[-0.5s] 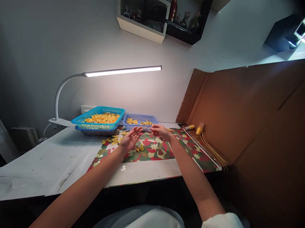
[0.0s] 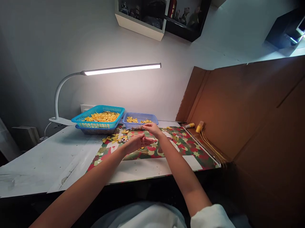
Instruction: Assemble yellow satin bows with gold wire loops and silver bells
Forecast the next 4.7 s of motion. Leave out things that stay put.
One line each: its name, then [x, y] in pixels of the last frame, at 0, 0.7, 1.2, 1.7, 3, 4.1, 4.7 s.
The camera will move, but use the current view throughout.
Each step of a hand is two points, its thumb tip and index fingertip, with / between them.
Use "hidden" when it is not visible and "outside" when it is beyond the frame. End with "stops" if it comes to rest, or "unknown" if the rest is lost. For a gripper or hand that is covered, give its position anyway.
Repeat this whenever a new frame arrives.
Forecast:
left hand: [145, 135]/[145, 141] [143, 136]/[142, 141] [144, 139]/[143, 144] [142, 136]/[142, 143] [140, 143]/[140, 142] [141, 138]/[141, 138] [139, 143]/[141, 143]
right hand: [141, 127]/[142, 128] [145, 138]/[140, 139] [142, 140]/[139, 139] [148, 135]/[148, 139] [162, 135]/[163, 139] [146, 146]/[146, 148] [149, 141]/[148, 143]

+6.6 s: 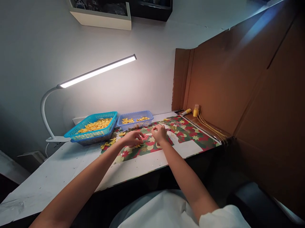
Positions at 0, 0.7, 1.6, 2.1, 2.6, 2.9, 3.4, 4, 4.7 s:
left hand: [143, 143]/[144, 139] [148, 136]/[147, 138] [141, 140]/[139, 142] [141, 140]/[140, 142] [141, 140]/[139, 142] [141, 140]/[140, 142] [140, 141]/[139, 144] stops
right hand: [153, 130]/[152, 132] [149, 130]/[148, 132] [158, 130]/[156, 132] [141, 138]/[141, 139] [142, 138]/[142, 141] [142, 140]/[141, 141] [142, 138]/[143, 139] [146, 134]/[145, 136] [146, 134]/[146, 136]

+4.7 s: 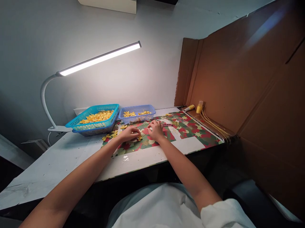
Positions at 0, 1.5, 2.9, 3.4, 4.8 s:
yellow satin bow with bell and gold loop: [140, 138] [140, 143] [142, 146] [143, 146] [144, 144]
left hand: [140, 134]/[140, 136] [142, 140]/[143, 135] [143, 143]/[142, 145] [144, 141]/[143, 143] [145, 140]/[143, 143]
right hand: [148, 128]/[147, 130] [143, 138]/[142, 138] [144, 140]/[144, 142] [144, 140]/[144, 142] [145, 138]/[144, 140]

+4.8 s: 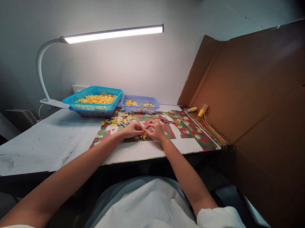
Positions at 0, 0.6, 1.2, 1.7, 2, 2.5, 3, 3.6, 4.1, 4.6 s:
left hand: [146, 133]/[143, 135] [145, 133]/[142, 135] [144, 135]/[141, 137] [143, 134]/[140, 136] [143, 135]/[140, 137] [142, 131]/[144, 131] [147, 130]/[142, 127] [147, 132]/[143, 127] [147, 133]/[145, 133] [148, 135]/[148, 134]
right hand: [146, 130]/[145, 132] [146, 129]/[146, 130] [146, 129]/[146, 130] [147, 128]/[146, 129] [147, 127]/[146, 129] [147, 126]/[146, 127] [146, 126]/[145, 127] [147, 126]/[146, 127] [153, 123]/[151, 122] [166, 121]/[168, 122]

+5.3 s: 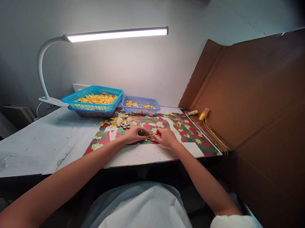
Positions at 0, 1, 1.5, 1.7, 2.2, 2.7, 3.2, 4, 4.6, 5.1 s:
yellow satin bow with bell and gold loop: [147, 137] [147, 135] [147, 135] [144, 133] [142, 130] [143, 127] [146, 128] [146, 127] [146, 134] [146, 133]
pink-handled thread snips: [154, 135] [163, 127] [168, 129] stops
left hand: [148, 138]/[149, 135] [147, 130]/[148, 128] [141, 125]/[141, 124] [139, 126]/[140, 126] [140, 127]/[140, 126] [142, 125]/[138, 131] [145, 127]/[143, 131] [143, 125]/[142, 129] [146, 130]/[144, 134] [145, 131]/[144, 133]
right hand: [154, 135]/[156, 136] [161, 126]/[162, 129] [152, 131]/[152, 132] [149, 131]/[147, 134] [145, 131]/[145, 133] [148, 128]/[146, 129] [148, 130]/[151, 131] [149, 131]/[149, 134] [148, 133]/[148, 134] [149, 133]/[150, 137]

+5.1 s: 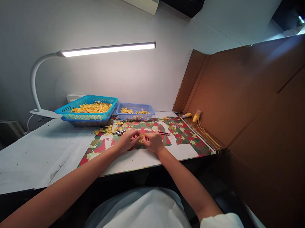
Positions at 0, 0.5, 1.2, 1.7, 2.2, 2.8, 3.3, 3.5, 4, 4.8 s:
yellow satin bow with bell and gold loop: [142, 139] [142, 138] [141, 135] [141, 134] [143, 131] [145, 130] stops
pink-handled thread snips: [163, 133] [163, 133] [163, 133] [163, 133] [159, 128] [156, 125] [158, 123] [158, 123] [158, 123] [161, 131]
left hand: [141, 136]/[140, 139] [139, 136]/[139, 139] [140, 134]/[138, 138] [141, 136]/[140, 136] [140, 131]/[140, 134] [140, 130]/[144, 130] [145, 129]/[143, 135] [145, 129]/[142, 135] [145, 132]/[144, 131] [145, 129]/[144, 131]
right hand: [144, 138]/[146, 142] [142, 138]/[143, 140] [143, 137]/[146, 141] [142, 135]/[144, 139] [154, 129]/[153, 128] [157, 122]/[156, 126] [149, 128]/[148, 128] [149, 128]/[148, 128] [149, 128]/[147, 128] [162, 133]/[164, 132]

